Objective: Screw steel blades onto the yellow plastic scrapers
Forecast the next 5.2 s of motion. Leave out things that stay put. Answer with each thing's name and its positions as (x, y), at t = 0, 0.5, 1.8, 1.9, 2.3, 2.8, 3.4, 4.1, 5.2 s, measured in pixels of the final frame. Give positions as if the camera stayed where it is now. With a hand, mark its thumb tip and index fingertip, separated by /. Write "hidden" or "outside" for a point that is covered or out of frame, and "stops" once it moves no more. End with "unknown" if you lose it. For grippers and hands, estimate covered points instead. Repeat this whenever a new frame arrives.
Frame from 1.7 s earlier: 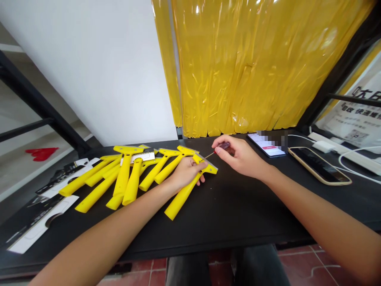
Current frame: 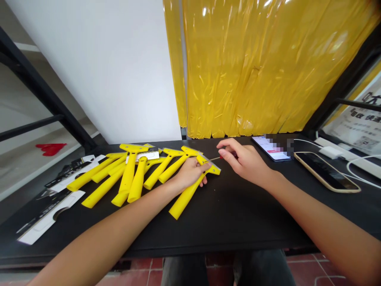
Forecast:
small screwdriver: (219, 157) (221, 157) (222, 158) (222, 158) (221, 157) (223, 158) (221, 156) (222, 156) (226, 148)
yellow plastic scraper: (190, 190) (190, 191) (190, 190) (190, 190) (190, 191) (190, 190) (190, 191) (189, 190) (191, 176)
steel blade: (211, 163) (211, 163) (212, 163) (212, 163) (212, 162) (212, 162) (212, 163) (212, 162) (206, 146)
left hand: (213, 164)/(211, 172) (213, 165)/(211, 172) (213, 165)/(211, 173) (213, 165)/(211, 173) (213, 165)/(211, 173) (214, 165)/(210, 173) (213, 165)/(212, 174) (213, 166)/(211, 173) (206, 158)/(206, 158)
right hand: (221, 154)/(218, 149) (223, 154)/(217, 149) (222, 154)/(218, 146) (223, 153)/(218, 148) (224, 152)/(217, 148) (222, 156)/(215, 146) (224, 150)/(220, 150) (222, 151)/(218, 146) (226, 147)/(221, 141)

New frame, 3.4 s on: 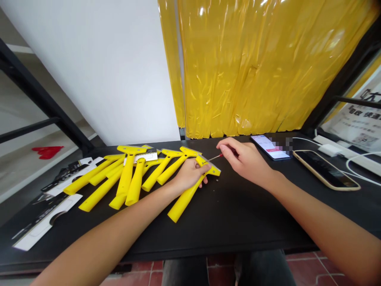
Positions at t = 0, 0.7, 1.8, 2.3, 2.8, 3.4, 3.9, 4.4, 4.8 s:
small screwdriver: (220, 156) (221, 156) (224, 148) (218, 150) (219, 148) (221, 147) (220, 148) (221, 148) (217, 154)
yellow plastic scraper: (189, 191) (189, 191) (189, 177) (187, 168) (186, 173) (186, 175) (185, 175) (183, 174) (185, 165)
steel blade: (211, 163) (211, 163) (206, 146) (202, 138) (202, 144) (205, 145) (203, 146) (203, 143) (204, 141)
left hand: (212, 165)/(211, 174) (212, 166)/(210, 173) (204, 158)/(204, 158) (199, 148)/(201, 149) (201, 152)/(195, 149) (203, 155)/(196, 152) (203, 156)/(195, 151) (201, 155)/(198, 149) (199, 154)/(200, 147)
right hand: (222, 150)/(218, 150) (220, 151)/(216, 146) (224, 147)/(220, 141) (217, 147)/(223, 157) (219, 146)/(221, 146) (222, 144)/(222, 144) (221, 145)/(220, 146) (221, 145)/(225, 148) (221, 157)/(217, 157)

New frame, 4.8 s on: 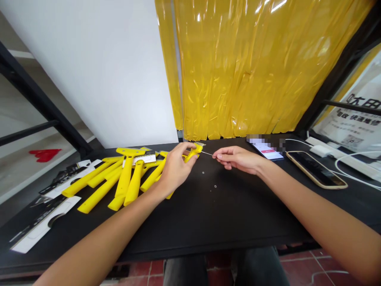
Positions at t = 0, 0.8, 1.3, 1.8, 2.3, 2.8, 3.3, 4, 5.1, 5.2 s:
small screwdriver: (214, 156) (218, 139) (214, 158) (220, 151) (214, 160) (234, 145) (229, 140) (216, 152) (230, 152) (230, 152)
yellow plastic scraper: (183, 167) (183, 174) (192, 168) (193, 169) (192, 170) (192, 168) (191, 173) (210, 156) (230, 155) (230, 155)
steel blade: (200, 144) (205, 150) (212, 162) (219, 154) (215, 158) stops
small yellow clamp plate: hidden hidden (206, 161) (207, 163) (206, 160) (232, 150) hidden hidden (220, 153) (220, 153)
left hand: (197, 156)/(197, 150) (203, 162)/(201, 158) (202, 169)/(206, 163) (202, 170)/(207, 164) (201, 170)/(210, 164) (199, 168)/(204, 162) (195, 149)/(194, 153) (199, 153)/(196, 153) (217, 186)/(220, 183) (219, 189)/(221, 183)
right hand: (218, 159)/(214, 159) (220, 140)/(216, 150) (208, 160)/(216, 166) (219, 155)/(225, 161) (208, 163)/(216, 168) (231, 150)/(237, 153) (223, 141)/(225, 154) (215, 163)/(221, 163) (228, 156)/(234, 157) (228, 155)/(234, 155)

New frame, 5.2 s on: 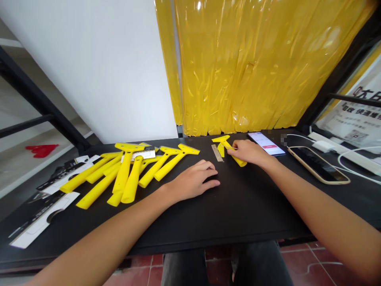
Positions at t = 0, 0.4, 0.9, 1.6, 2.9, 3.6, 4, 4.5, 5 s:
small screwdriver: (230, 148) (226, 146) (231, 142) (219, 153) (232, 134) (211, 140) (215, 144) (215, 147) (212, 148)
yellow plastic scraper: (230, 150) (229, 150) (238, 147) (235, 144) (227, 138) (179, 172) (180, 174) (174, 182) (180, 171)
yellow plastic scraper: (173, 162) (173, 162) (173, 162) (180, 157) (184, 156) (195, 152) stops
left hand: (219, 184)/(221, 179) (216, 179)/(218, 181) (211, 177)/(214, 179) (189, 159)/(184, 156) (200, 154)/(195, 146) (194, 142)/(198, 154) (200, 150)/(202, 160) (202, 164)/(199, 171) (198, 169)/(200, 164)
right hand: (229, 150)/(234, 150) (225, 150)/(224, 148) (231, 146)/(229, 144) (220, 155)/(215, 151) (225, 141)/(229, 142) (217, 145)/(210, 148) (209, 151)/(207, 152) (212, 150)/(211, 157) (215, 149)/(213, 155)

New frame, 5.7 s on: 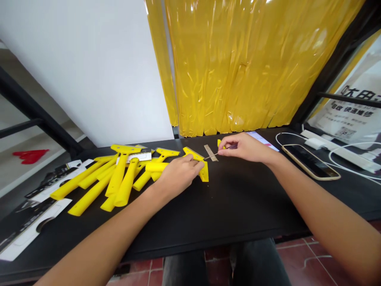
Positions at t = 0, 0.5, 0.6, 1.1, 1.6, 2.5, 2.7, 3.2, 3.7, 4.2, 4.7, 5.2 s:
small screwdriver: (219, 153) (221, 152) (220, 152) (221, 152) (220, 154) (220, 154) (220, 156) (218, 138) (193, 178) (234, 137) (239, 153) (224, 128)
yellow plastic scraper: (177, 168) (176, 163) (177, 162) (178, 160) (177, 159) (177, 161) (178, 161) (174, 164) (171, 159) (229, 137) (236, 148) (231, 136)
yellow plastic scraper: (190, 154) (190, 154) (190, 154) (190, 154) (190, 154) (190, 154) (190, 154) (190, 154) (190, 154) (193, 169) (183, 168) (169, 162)
left hand: (194, 170)/(197, 172) (195, 164)/(196, 167) (196, 164)/(196, 167) (196, 166)/(200, 166) (197, 167)/(199, 166) (197, 167)/(201, 169) (198, 169)/(202, 170) (193, 161)/(200, 159) (163, 129)/(170, 143) (196, 160)/(192, 166) (188, 164)/(180, 163) (184, 160)/(182, 154)
right hand: (219, 154)/(220, 154) (218, 156)/(220, 157) (218, 156)/(219, 158) (219, 156)/(220, 158) (217, 158)/(218, 160) (218, 159)/(219, 159) (216, 162)/(217, 162) (223, 138)/(220, 140) (186, 199)/(195, 189) (229, 141)/(236, 147) (234, 154)/(246, 157) (227, 131)/(223, 138)

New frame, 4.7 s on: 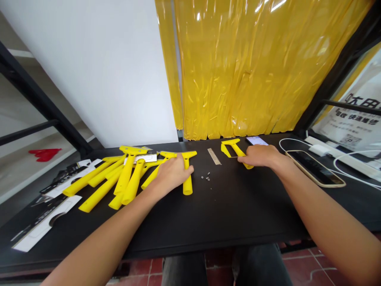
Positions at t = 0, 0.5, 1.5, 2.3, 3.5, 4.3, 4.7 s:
small screwdriver: (242, 157) (227, 132) (218, 148) (215, 148) (215, 156) stops
yellow plastic scraper: (239, 153) (235, 141) stops
yellow plastic scraper: (187, 170) (174, 164) (180, 169) (180, 168) (183, 183) (186, 183) (186, 184)
left hand: (191, 167)/(184, 165) (188, 162)/(186, 156) (195, 149)/(192, 156) (193, 149)/(190, 157) (199, 157)/(195, 169) (197, 153)/(195, 167) (198, 154)/(197, 167)
right hand: (238, 158)/(249, 161) (231, 136)/(227, 142) (220, 149)/(218, 150) (223, 141)/(224, 156) (216, 154)/(210, 148) (215, 154)/(211, 146) (215, 154)/(211, 145)

